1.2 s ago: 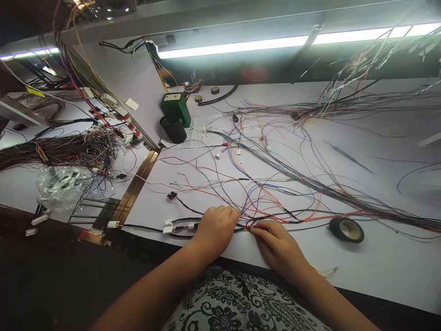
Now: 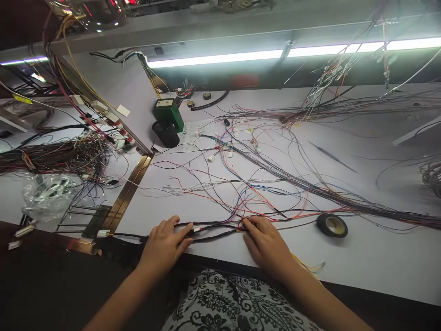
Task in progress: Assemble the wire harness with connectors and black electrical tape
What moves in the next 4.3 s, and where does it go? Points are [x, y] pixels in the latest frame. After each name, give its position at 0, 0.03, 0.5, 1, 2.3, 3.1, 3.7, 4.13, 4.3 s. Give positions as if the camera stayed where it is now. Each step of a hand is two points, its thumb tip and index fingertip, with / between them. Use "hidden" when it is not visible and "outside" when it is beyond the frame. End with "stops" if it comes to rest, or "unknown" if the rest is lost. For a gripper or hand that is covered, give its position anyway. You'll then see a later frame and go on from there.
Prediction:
left hand: [188, 236]/[193, 227] [191, 236]/[195, 226] [241, 228]/[243, 227] [239, 228]/[236, 224] [237, 225]/[231, 233] [241, 252]/[242, 252] [232, 232]/[234, 233] stops
right hand: [248, 235]/[240, 219] [247, 235]/[240, 219] [243, 237]/[236, 223] [292, 191]/[282, 181] unknown

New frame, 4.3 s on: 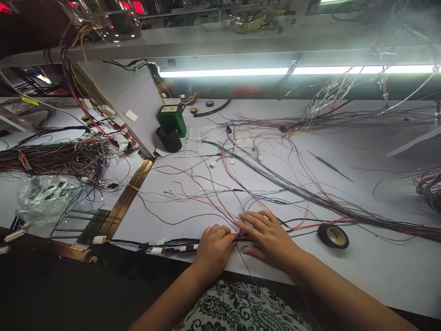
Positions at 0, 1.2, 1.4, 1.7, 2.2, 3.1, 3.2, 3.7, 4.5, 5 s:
left hand: [235, 243]/[237, 239] [237, 245]/[241, 232] [237, 245]/[242, 234] [237, 246]/[244, 243] [237, 247]/[238, 243] [243, 254]/[242, 240] [242, 248]/[242, 242] [233, 236]/[230, 241] [232, 237]/[234, 231] [228, 242]/[227, 248]
right hand: [248, 238]/[238, 224] [297, 239]/[299, 247] [291, 228]/[287, 226] [300, 231]/[296, 234] [292, 205]/[283, 206] [266, 236]/[260, 236] [267, 238]/[259, 236] [278, 229]/[271, 217] [264, 241]/[259, 244] [260, 237]/[253, 217]

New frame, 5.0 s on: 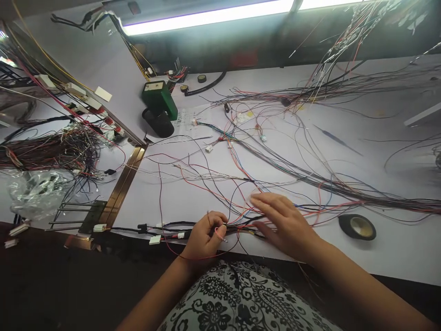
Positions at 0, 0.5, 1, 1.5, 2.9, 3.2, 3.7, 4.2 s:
multicolored wire harness with black taped branches: [236, 226] [230, 226] [239, 224] [241, 228] [256, 212] stops
left hand: [224, 226]/[224, 232] [199, 202]/[201, 213] [203, 198]/[203, 208] [204, 201]/[204, 206] [206, 204]/[200, 203] [198, 197]/[197, 195] [193, 197]/[192, 193] [188, 193]/[183, 189]
right hand: [257, 219]/[249, 199] [255, 227]/[241, 222] [274, 228]/[271, 227] [328, 218]/[315, 214] [221, 225]/[221, 220] [221, 224]/[218, 219] [219, 225]/[221, 221] [219, 225]/[223, 221]

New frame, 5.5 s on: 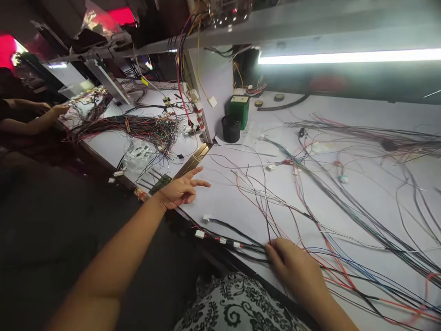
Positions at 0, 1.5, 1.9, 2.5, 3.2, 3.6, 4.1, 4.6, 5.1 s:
left hand: [199, 193]/[205, 171] [156, 185]/[162, 187] [227, 215]/[227, 213] [277, 263]/[280, 267] [277, 229]/[275, 236] [284, 267]/[278, 259] [279, 255]/[285, 245] [266, 256]/[274, 241] [271, 252]/[282, 240]

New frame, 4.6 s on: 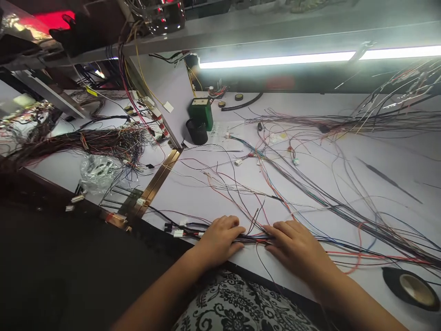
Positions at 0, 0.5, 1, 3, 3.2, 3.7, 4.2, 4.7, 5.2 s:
left hand: [242, 247]/[247, 231] [245, 243]/[253, 228] [207, 183]/[207, 178] outside [236, 275]/[247, 263] [246, 260]/[240, 226] unknown
right hand: [270, 243]/[264, 229] [269, 247]/[264, 235] [270, 246]/[265, 235] [297, 258]/[285, 242] [300, 254]/[288, 239] [309, 212]/[294, 203] [318, 177]/[300, 177] [270, 180]/[258, 183] [382, 226]/[364, 220]

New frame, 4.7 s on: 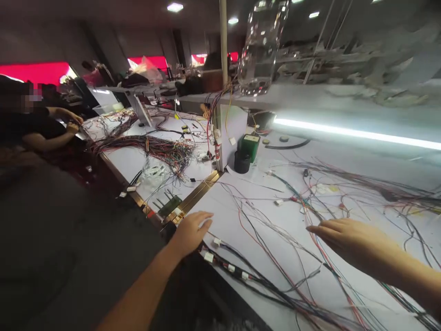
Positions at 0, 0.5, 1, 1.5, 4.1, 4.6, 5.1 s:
white connector with blue and black wires: hidden hidden hidden hidden [271, 297] [252, 279] outside
left hand: [211, 222]/[214, 217] [209, 233]/[210, 228] [215, 230]/[217, 224] [199, 164]/[200, 164] [235, 300]/[226, 268] [224, 234]/[225, 232] [277, 299]/[277, 295]
right hand: [325, 234]/[308, 231] outside unknown

